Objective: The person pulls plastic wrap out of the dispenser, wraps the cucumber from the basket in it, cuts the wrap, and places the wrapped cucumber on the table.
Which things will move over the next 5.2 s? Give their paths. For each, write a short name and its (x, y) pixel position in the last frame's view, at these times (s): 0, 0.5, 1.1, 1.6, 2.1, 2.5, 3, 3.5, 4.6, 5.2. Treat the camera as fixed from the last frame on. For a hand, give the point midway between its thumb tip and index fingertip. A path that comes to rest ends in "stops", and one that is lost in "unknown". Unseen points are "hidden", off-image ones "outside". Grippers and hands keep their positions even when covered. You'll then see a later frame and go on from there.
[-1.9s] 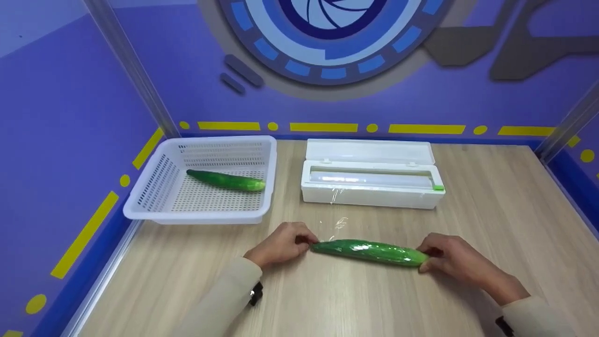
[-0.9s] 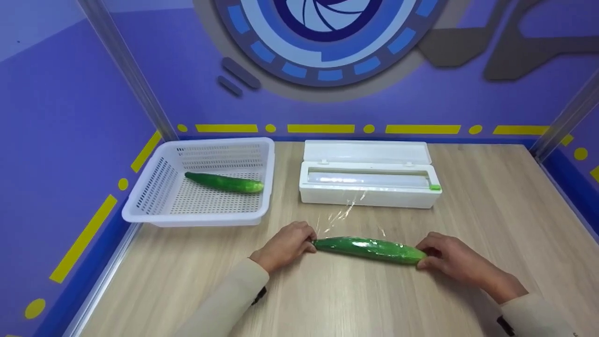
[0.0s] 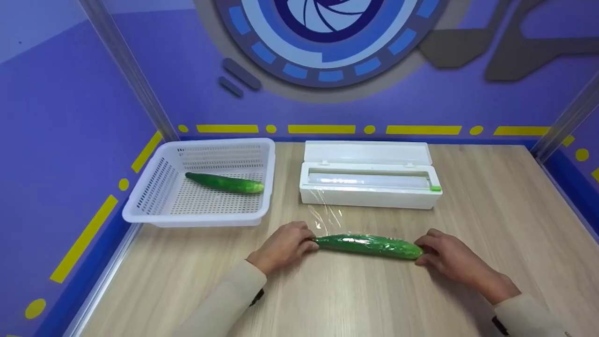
green cucumber: (369, 245) (368, 243) (370, 236) (369, 230) stops
clear plastic wrap sheet: (369, 223) (369, 221) (370, 216) (369, 212) stops
left hand: (320, 247) (326, 246) (327, 236) (328, 229) (326, 225) (326, 226) (325, 222) (327, 223) stops
right hand: (415, 258) (415, 252) (415, 246) (418, 238) (417, 226) (416, 232) stops

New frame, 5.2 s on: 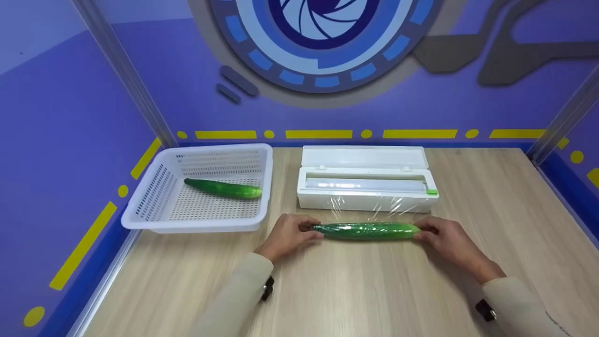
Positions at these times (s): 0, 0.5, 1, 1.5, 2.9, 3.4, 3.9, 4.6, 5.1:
clear plastic wrap sheet: (367, 213) (367, 212) (367, 212) (368, 212) (368, 212) (347, 207) stops
left hand: (325, 232) (326, 229) (326, 230) (326, 229) (326, 229) (328, 217) (349, 200) (397, 189) (417, 192)
right hand: (416, 234) (416, 233) (425, 225) (439, 205) (430, 197) stops

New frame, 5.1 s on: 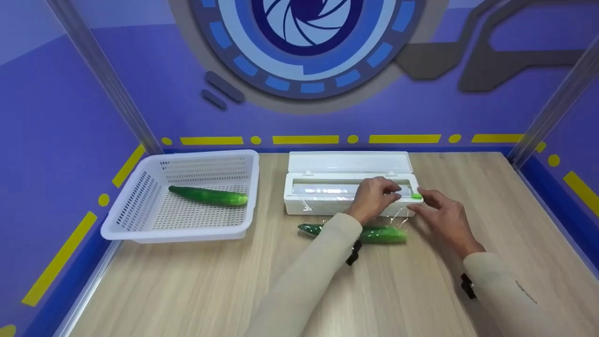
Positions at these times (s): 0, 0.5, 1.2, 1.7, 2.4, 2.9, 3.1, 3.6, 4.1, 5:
green slide cutter tab: (416, 196) (416, 196) (416, 196) (414, 195) (413, 196) (412, 196) (411, 196) (406, 197) (389, 196) (356, 195)
left hand: (402, 197) (413, 197) (414, 198) (412, 197) (413, 199) (414, 199) (412, 198) (405, 199) (392, 198) (358, 198)

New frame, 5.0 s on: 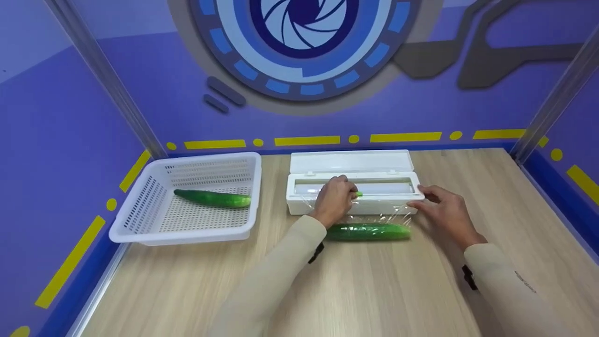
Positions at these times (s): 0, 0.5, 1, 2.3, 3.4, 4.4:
green slide cutter tab: (358, 194) (352, 194) (328, 195) (299, 195) stops
left hand: (360, 197) (354, 197) (330, 197) (301, 197) stops

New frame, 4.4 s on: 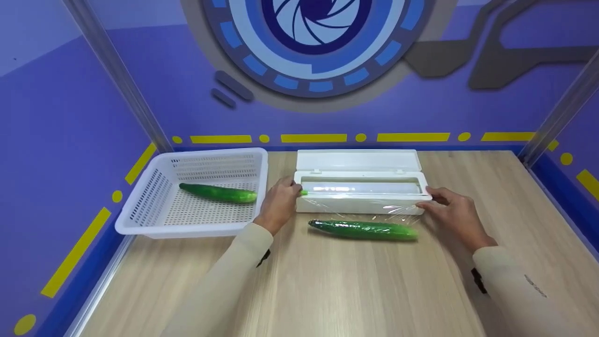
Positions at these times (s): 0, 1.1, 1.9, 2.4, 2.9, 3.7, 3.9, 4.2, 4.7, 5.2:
left hand: (303, 195) (299, 194) (301, 194) (316, 202) (323, 219) (314, 197) stops

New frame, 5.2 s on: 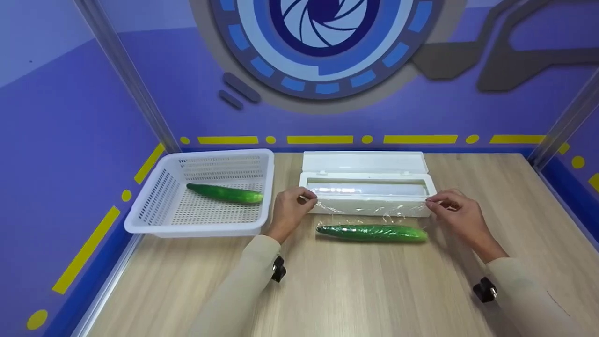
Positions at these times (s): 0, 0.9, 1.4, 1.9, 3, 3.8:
green cucumber: (372, 233) (372, 234) (371, 238) stops
clear plastic wrap sheet: (372, 215) (371, 220) (372, 226) (373, 239) (375, 248) (372, 248)
left hand: (319, 202) (321, 209) (321, 218) (320, 227) (327, 259) (324, 241)
right hand: (430, 206) (433, 214) (438, 219) (439, 230) (435, 255) (426, 248)

